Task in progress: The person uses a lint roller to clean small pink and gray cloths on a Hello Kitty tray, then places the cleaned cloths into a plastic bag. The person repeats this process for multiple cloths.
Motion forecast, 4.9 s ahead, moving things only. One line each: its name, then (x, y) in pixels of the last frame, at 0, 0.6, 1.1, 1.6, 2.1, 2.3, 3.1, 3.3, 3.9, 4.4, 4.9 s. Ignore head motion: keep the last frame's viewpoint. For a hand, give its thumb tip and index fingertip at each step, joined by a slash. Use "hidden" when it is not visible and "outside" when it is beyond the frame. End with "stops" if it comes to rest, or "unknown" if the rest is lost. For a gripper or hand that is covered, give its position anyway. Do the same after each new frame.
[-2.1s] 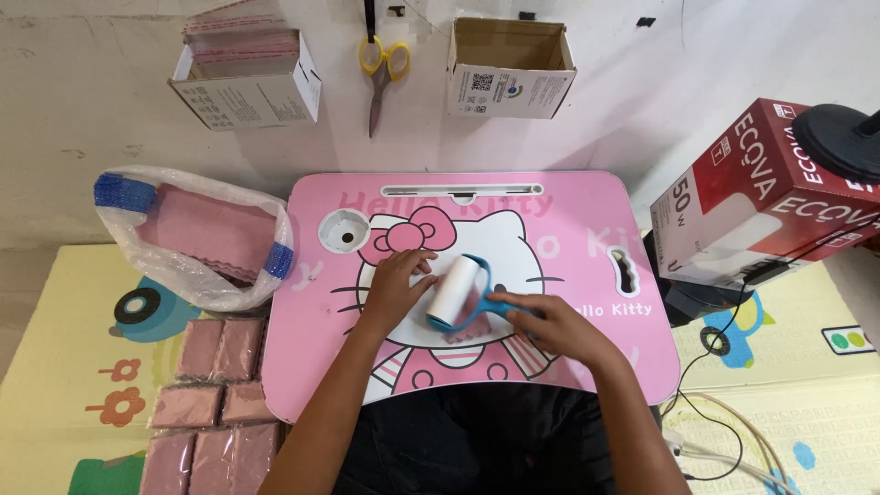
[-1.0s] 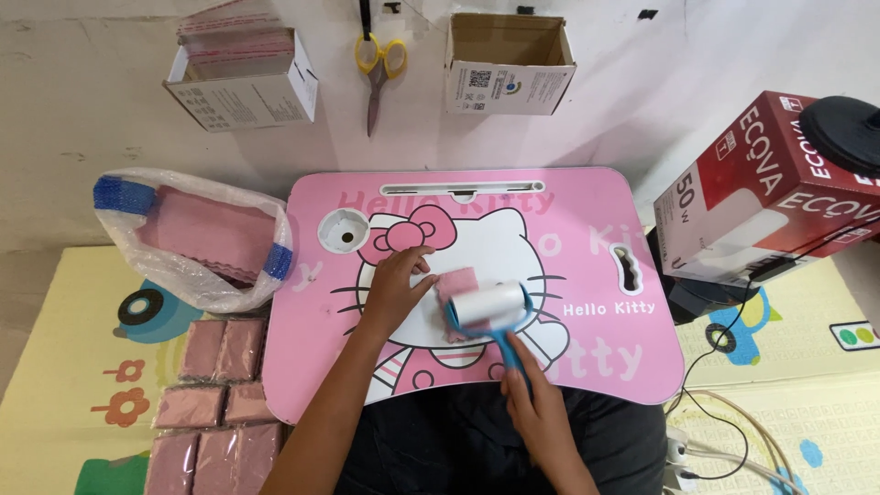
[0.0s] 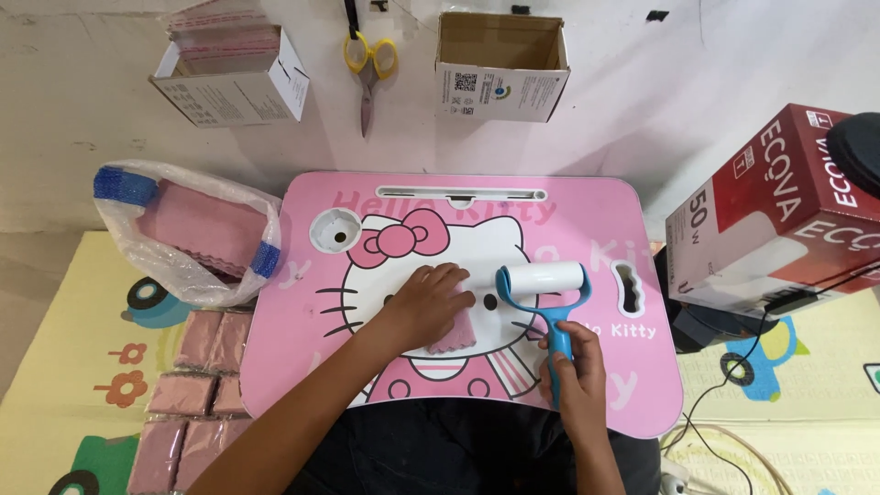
blue lint roller: (550, 296) (559, 297) (556, 301) (510, 335) (460, 318) (451, 294) (468, 326) (445, 306) (462, 309) (482, 316) (462, 316)
small folded pink cloth: (454, 327) (478, 313) (449, 322) stops
left hand: (450, 313)/(469, 304) (462, 299)/(474, 285) (405, 299)/(429, 297) (440, 288)/(438, 267) (418, 260)/(422, 252) (414, 261)/(421, 254) (432, 281)/(428, 259) (420, 269)/(424, 254) (428, 279)/(428, 257) stops
right hand: (557, 351)/(557, 325) (563, 351)/(563, 326) (562, 352)/(563, 327) (537, 385)/(529, 363) (477, 360)/(471, 336) (471, 331)/(466, 310) (503, 358)/(486, 338) (491, 327)/(471, 314) (506, 327)/(487, 315) (526, 334)/(505, 320) (494, 342)/(477, 320)

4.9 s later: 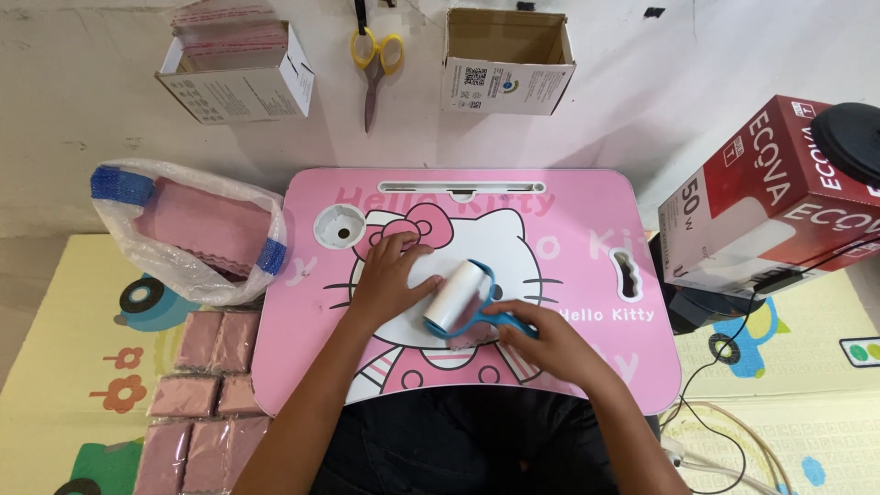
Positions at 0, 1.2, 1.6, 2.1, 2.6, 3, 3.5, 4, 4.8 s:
blue lint roller: (469, 305) (499, 336) (475, 304) (521, 356) (588, 82) (521, 13) (523, 43) stops
left hand: (436, 274)/(431, 251) (443, 283)/(432, 251) (433, 269)/(428, 251) (442, 280)/(431, 250) (441, 274)/(434, 247) (438, 271)/(431, 248) (436, 267)/(432, 247) (422, 254)/(425, 245) (243, 66)/(242, 37)
right hand: (502, 329)/(483, 308) (523, 373)/(509, 351) (495, 346)/(482, 319) (549, 418)/(540, 383) (614, 174)/(631, 123) (592, 33)/(559, 30) (450, 219)/(429, 228) (476, 264)/(467, 252) (480, 248)/(472, 243)

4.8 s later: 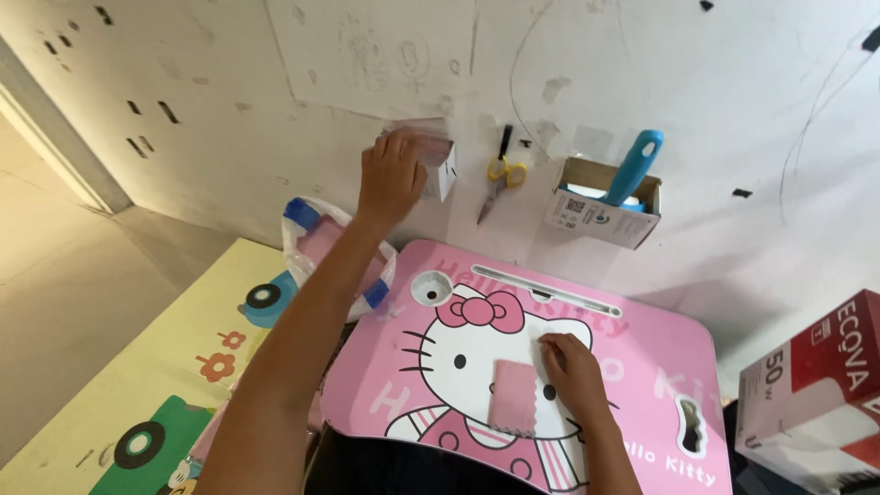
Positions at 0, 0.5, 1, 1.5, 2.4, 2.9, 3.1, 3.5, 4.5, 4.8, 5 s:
small folded pink cloth: (513, 396) (513, 396) (513, 396) (513, 396) (513, 396) (513, 396) (513, 396) (516, 397) (592, 341) (588, 347) (580, 347)
small clear plastic sleeve: hidden (425, 129) (414, 127) (515, 359) (513, 370) (501, 371) (501, 371) (495, 371) (523, 381) (529, 388) (534, 391)
left hand: (417, 162)/(423, 145) (404, 146)/(407, 156) (410, 114)/(404, 128) (509, 343)/(510, 349) (504, 345)/(505, 343) (486, 340)/(487, 337) (481, 341)/(481, 338) (479, 345)/(481, 342) (499, 354)/(499, 350) (513, 368)/(512, 360) (520, 373)/(522, 366)
right hand: (547, 347)/(541, 341) (547, 346)/(541, 342) (548, 348)/(542, 341) (551, 349)/(553, 311) (535, 357)/(543, 329) (543, 360)/(533, 354) (525, 371)/(524, 360) (522, 378)/(524, 366) (631, 337)/(642, 328) (622, 339)/(634, 328) (610, 342)/(619, 333)

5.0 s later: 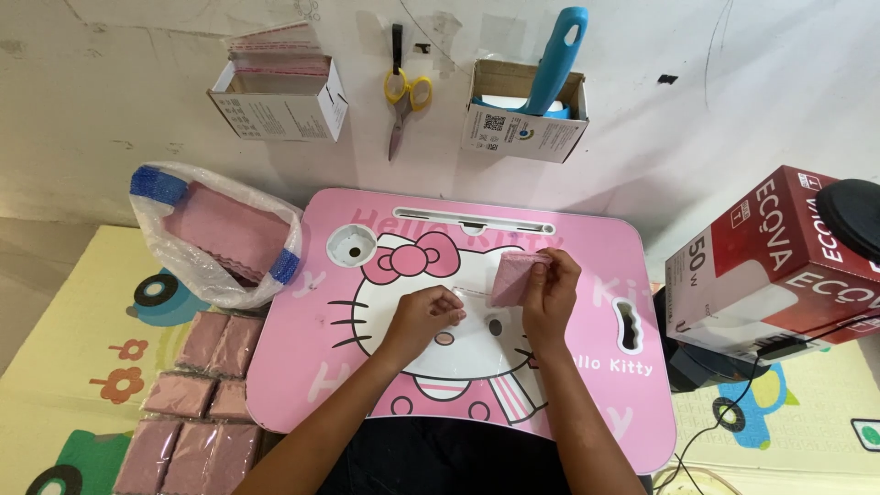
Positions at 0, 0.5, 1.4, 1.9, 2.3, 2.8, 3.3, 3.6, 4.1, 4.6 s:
small folded pink cloth: (516, 279) (508, 282) (494, 287) (493, 286) (481, 295) (476, 305) (466, 275) (461, 268) (463, 277) (459, 292)
small clear plastic sleeve: (477, 330) (484, 328) (482, 321) (481, 319) (473, 319) (466, 319) (462, 293) (458, 283) stops
left hand: (460, 316)/(461, 308) (471, 316)/(475, 304) (469, 299)/(468, 294) (465, 294)/(465, 290) (461, 289)/(463, 286) (461, 292)/(461, 284) (439, 269)/(437, 262) (439, 266)/(427, 245) (441, 271)/(440, 246) (442, 272)/(442, 268)
right hand: (544, 265)/(552, 253) (532, 267)/(538, 253) (517, 269)/(520, 256) (517, 267)/(522, 254) (495, 273)/(501, 258) (480, 280)/(483, 265) (492, 269)/(504, 243) (484, 280)/(495, 249) (483, 284)/(487, 264) (483, 281)/(485, 275)

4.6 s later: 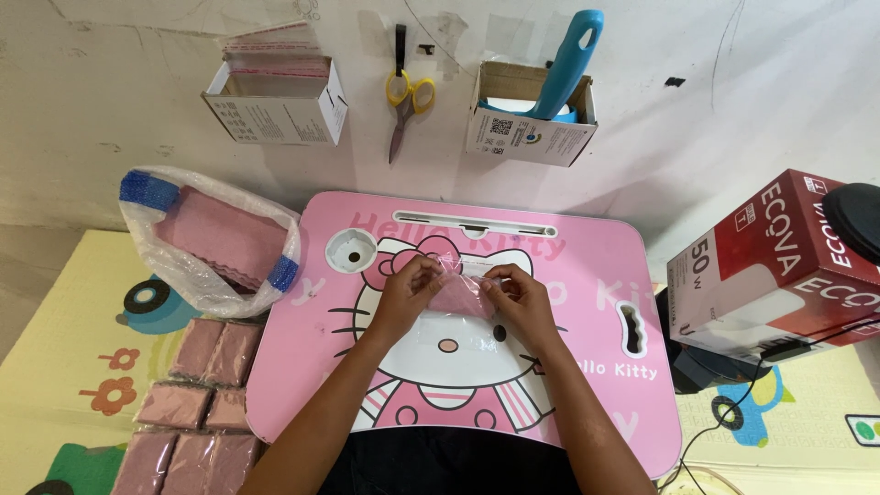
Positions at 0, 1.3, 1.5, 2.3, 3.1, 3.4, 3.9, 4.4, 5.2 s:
left hand: (443, 276)/(442, 271) (450, 280)/(434, 238) (445, 277)/(429, 235) (437, 271)/(432, 245) (447, 276)/(432, 240) (446, 270)/(434, 247) (437, 265)/(443, 258) (436, 263)/(441, 257) (433, 267)/(440, 267)
right hand: (485, 285)/(487, 278) (487, 282)/(505, 250) (487, 284)/(508, 250) (486, 281)/(491, 257) (498, 272)/(511, 243) (490, 274)/(486, 260) (501, 269)/(492, 256) (497, 276)/(490, 260) (510, 274)/(497, 269)

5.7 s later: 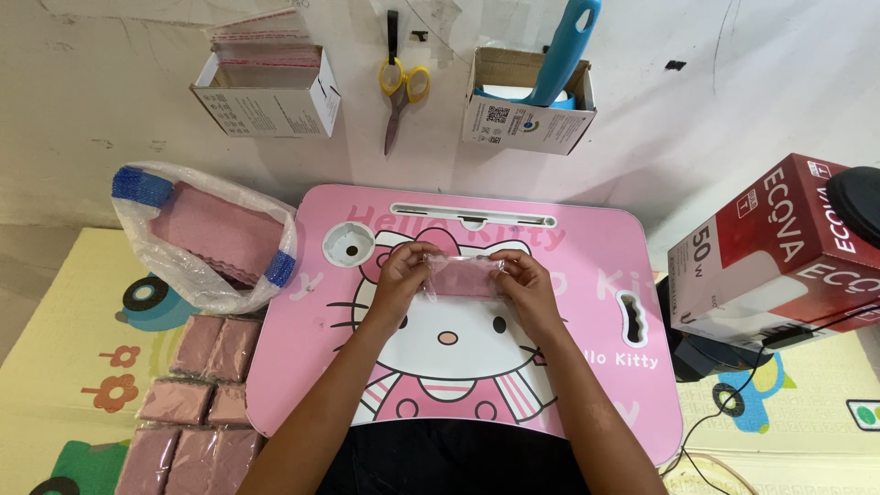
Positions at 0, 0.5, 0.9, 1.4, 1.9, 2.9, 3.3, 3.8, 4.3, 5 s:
small folded pink cloth: (462, 276) (475, 272) (478, 266) (457, 258) (462, 269) (472, 269) (428, 281) (154, 404) (168, 403) (189, 376)
small clear plastic sleeve: (462, 275) (475, 272) (478, 266) (457, 256) (460, 266) (469, 267) (425, 280) (150, 407) (166, 405) (189, 376)
left hand: (432, 267)/(437, 250) (481, 304)/(483, 265) (455, 279)/(467, 262) (443, 265)/(455, 251) (446, 269)/(451, 261) (441, 275)/(440, 264) (398, 297)/(398, 285) (129, 453)/(128, 442) (138, 430)/(139, 425) (185, 363)/(159, 372)
right hand: (492, 277)/(489, 258) (497, 270)/(497, 246) (511, 258)/(504, 235) (471, 292)/(478, 255) (492, 275)/(493, 247) (501, 264)/(525, 233) (498, 267)/(507, 236) (498, 266)/(496, 250) (505, 266)/(502, 253) (515, 264)/(512, 252)

